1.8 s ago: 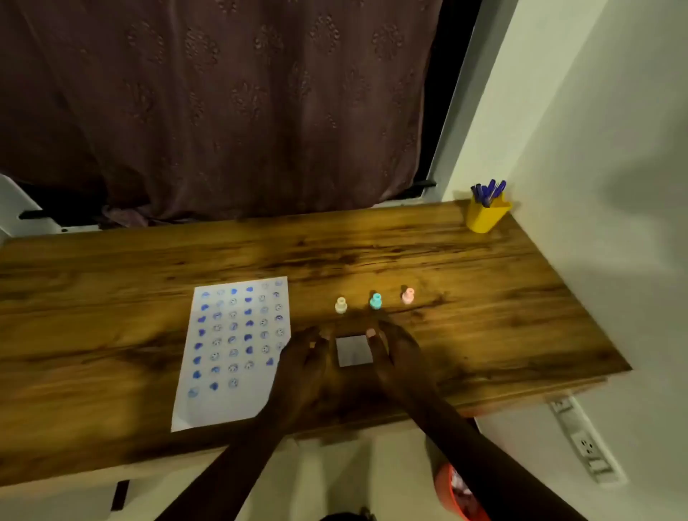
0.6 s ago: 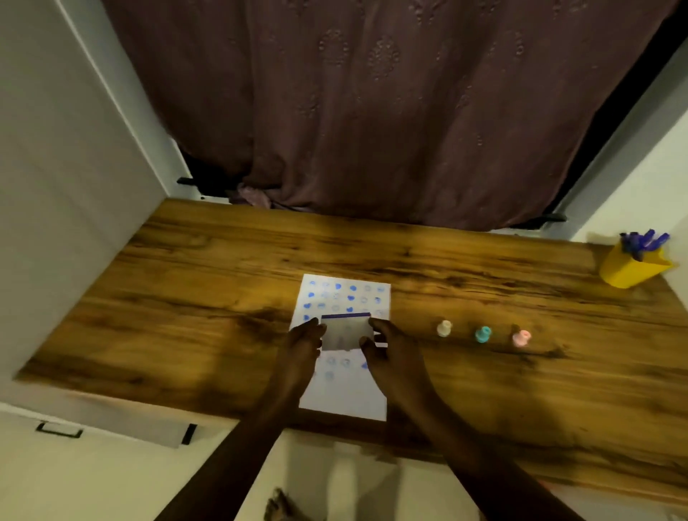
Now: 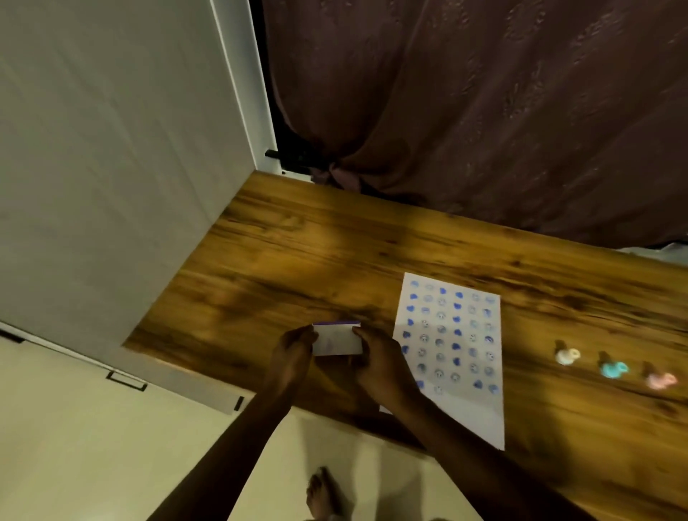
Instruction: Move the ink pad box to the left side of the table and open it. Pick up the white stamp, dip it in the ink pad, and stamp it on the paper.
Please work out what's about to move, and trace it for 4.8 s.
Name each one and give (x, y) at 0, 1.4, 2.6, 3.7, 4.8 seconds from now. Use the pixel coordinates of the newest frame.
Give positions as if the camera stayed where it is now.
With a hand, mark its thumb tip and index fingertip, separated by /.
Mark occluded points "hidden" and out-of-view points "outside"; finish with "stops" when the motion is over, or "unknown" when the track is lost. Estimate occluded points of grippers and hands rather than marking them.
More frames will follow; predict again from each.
white stamp: (566, 356) (566, 356) hidden (541, 347) (348, 340)
left hand: (313, 333)/(312, 329) (302, 336)/(308, 334) (454, 337)/(453, 319) (542, 355)/(557, 336) (293, 315)/(297, 316)
right hand: (348, 350)/(361, 320) (359, 307)/(352, 299) (543, 349)/(538, 333) (564, 346)/(556, 349) (347, 341)/(349, 326)

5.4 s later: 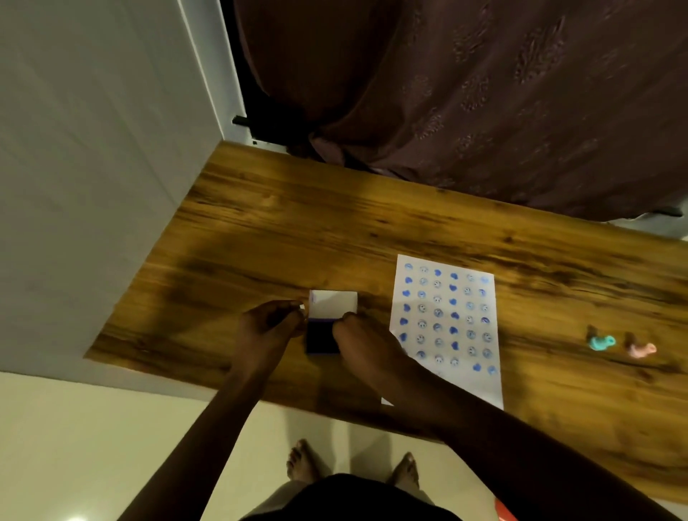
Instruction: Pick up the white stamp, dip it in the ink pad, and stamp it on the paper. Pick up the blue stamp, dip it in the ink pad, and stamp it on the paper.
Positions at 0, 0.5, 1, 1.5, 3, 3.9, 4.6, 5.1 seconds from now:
white stamp: (350, 328) (355, 323) (471, 378) (460, 378) (574, 396) (578, 380) stops
blue stamp: (602, 343) (602, 343) (602, 343) (602, 343) (602, 343) (602, 343) (608, 332) (569, 342)
left hand: (299, 314)/(303, 310) (322, 317)/(326, 310) (376, 334)/(379, 331) (387, 337)/(395, 330) (546, 386)/(579, 379) (558, 381)/(571, 374) (565, 374)/(574, 366) (562, 347)/(573, 327)
right hand: (340, 341)/(338, 318) (355, 327)/(359, 323) (470, 374)/(472, 378) (455, 384)/(460, 375) (577, 401)/(576, 384) (579, 379)/(577, 372) (604, 332)/(607, 334) (580, 340)/(566, 342)

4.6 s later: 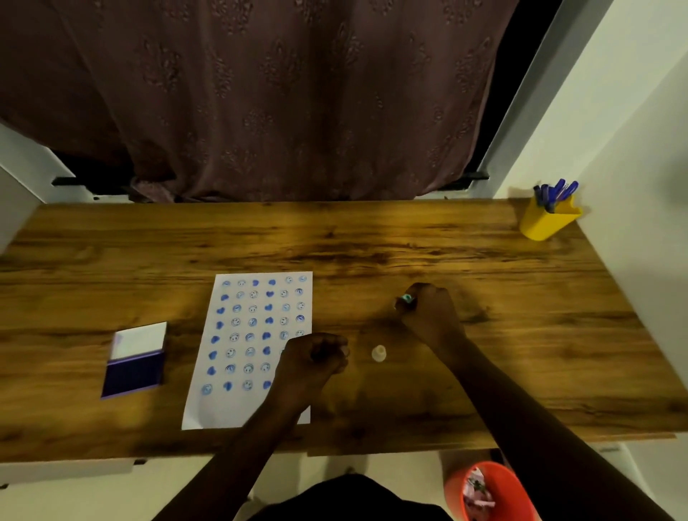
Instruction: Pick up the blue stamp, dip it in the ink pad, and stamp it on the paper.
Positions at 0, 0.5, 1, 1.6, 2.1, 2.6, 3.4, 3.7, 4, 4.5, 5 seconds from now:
blue stamp: (406, 300) (323, 321) (249, 334) (145, 359) (144, 365) (148, 363) (287, 374) (289, 380) (292, 382) (293, 378) (284, 372)
left hand: (343, 352)/(346, 342) (313, 327)/(314, 306) (214, 338)/(218, 327) (51, 384)/(62, 372) (34, 386)/(45, 378) (51, 375)/(59, 367) (190, 367)/(193, 357) (199, 365)/(201, 354) (205, 364)/(209, 352) (215, 361)/(217, 349) (260, 373)/(262, 357)
right hand: (397, 302)/(405, 302) (325, 317)/(323, 322) (241, 338)/(243, 324) (132, 362)/(140, 351) (132, 368)/(141, 354) (141, 371)/(147, 349) (278, 373)/(290, 382) (279, 382)/(289, 376) (282, 386)/(292, 373) (281, 377)/(296, 369) (284, 381)/(288, 366)

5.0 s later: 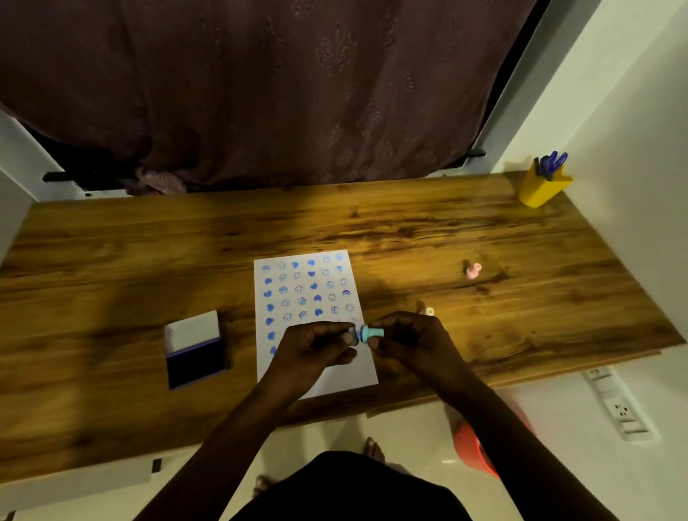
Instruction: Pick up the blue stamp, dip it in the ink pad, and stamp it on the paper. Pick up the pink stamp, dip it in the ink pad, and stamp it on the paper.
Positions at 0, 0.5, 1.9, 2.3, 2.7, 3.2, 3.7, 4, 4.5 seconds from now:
blue stamp: (370, 333) (398, 331) (449, 310) stops
pink stamp: (473, 271) (473, 271) (473, 271) (475, 268) (459, 259) (376, 297) (290, 312) (219, 344) (178, 363)
left hand: (349, 336)/(357, 319) (381, 333)/(390, 320) (423, 319)/(421, 311) (425, 318)/(425, 308) (416, 308)/(417, 301) (372, 298)/(372, 280) (262, 329)/(263, 319) (149, 360)/(154, 351) (70, 396)/(79, 383)
right hand: (374, 340)/(372, 327) (404, 337)/(398, 323) (447, 311)/(448, 295) (472, 266)/(484, 257) (461, 255)/(465, 261) (387, 288)/(381, 294) (288, 319)/(282, 305) (205, 346)/(215, 342) (172, 366)/(174, 356)

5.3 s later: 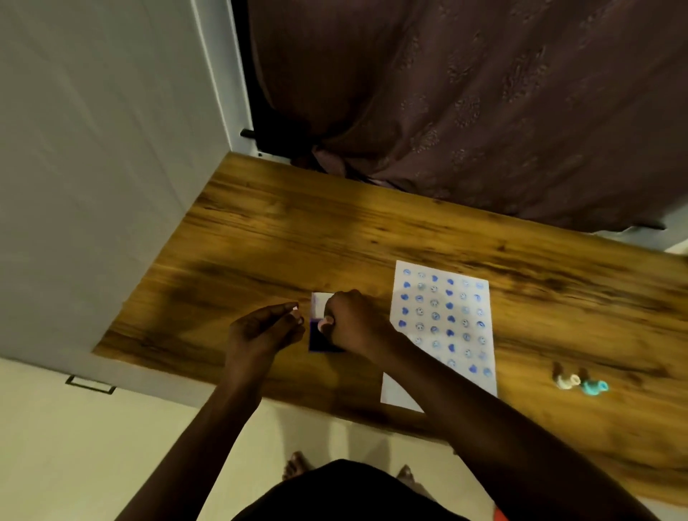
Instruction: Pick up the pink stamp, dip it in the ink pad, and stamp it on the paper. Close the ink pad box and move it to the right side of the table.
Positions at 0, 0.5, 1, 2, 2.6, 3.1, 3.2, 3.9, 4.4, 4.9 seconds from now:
pink stamp: (325, 323) (455, 355) (494, 384) (506, 377) (567, 388) (611, 393) (619, 395) (627, 391) stops
left hand: (294, 317)/(299, 310) (396, 337)/(398, 333) (423, 341)/(418, 332) (461, 348)/(466, 334) (553, 386)/(562, 367) (615, 398)/(619, 380) (630, 404)/(633, 383) (585, 387)/(589, 370) (542, 361)/(548, 350) (413, 333)/(416, 323)
right hand: (323, 325)/(331, 323) (453, 352)/(451, 352) (498, 379)/(498, 384) (505, 373)/(513, 384) (582, 398)/(575, 384) (639, 392)/(614, 407) (644, 393)/(624, 407) (634, 391)/(631, 395) (633, 359)/(631, 347) (465, 322)/(459, 319)

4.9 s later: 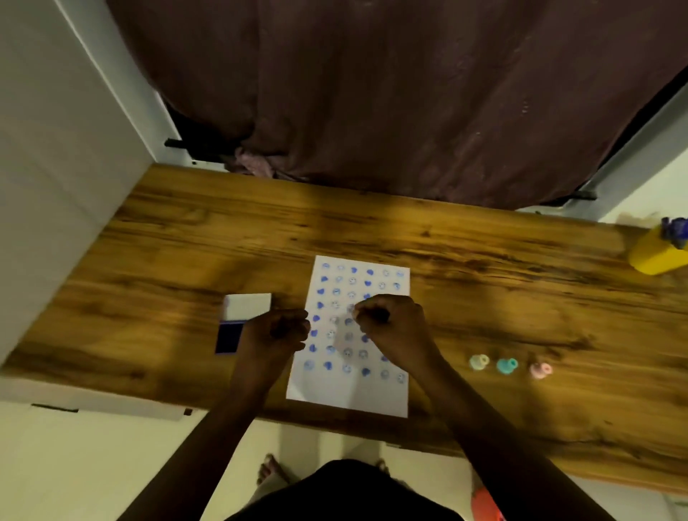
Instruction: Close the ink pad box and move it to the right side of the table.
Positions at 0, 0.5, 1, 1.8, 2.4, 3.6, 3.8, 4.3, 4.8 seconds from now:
ink pad box: (243, 321) (243, 321) (244, 323) (239, 332) (242, 347) (341, 338) (403, 361) (495, 403) (503, 410)
left hand: (307, 327)/(307, 317) (211, 316)/(210, 305) (211, 323)/(223, 316) (209, 330)/(220, 318) (215, 352)/(211, 343) (317, 342)/(317, 325) (381, 361)/(386, 340) (477, 401)/(473, 387) (484, 404)/(490, 397)
right hand: (357, 312)/(354, 310) (272, 307)/(276, 298) (265, 309)/(268, 298) (255, 301)/(264, 305) (259, 342)/(263, 330) (366, 347)/(371, 337) (431, 372)/(433, 364) (526, 417)/(532, 411) (532, 421)/(542, 411)

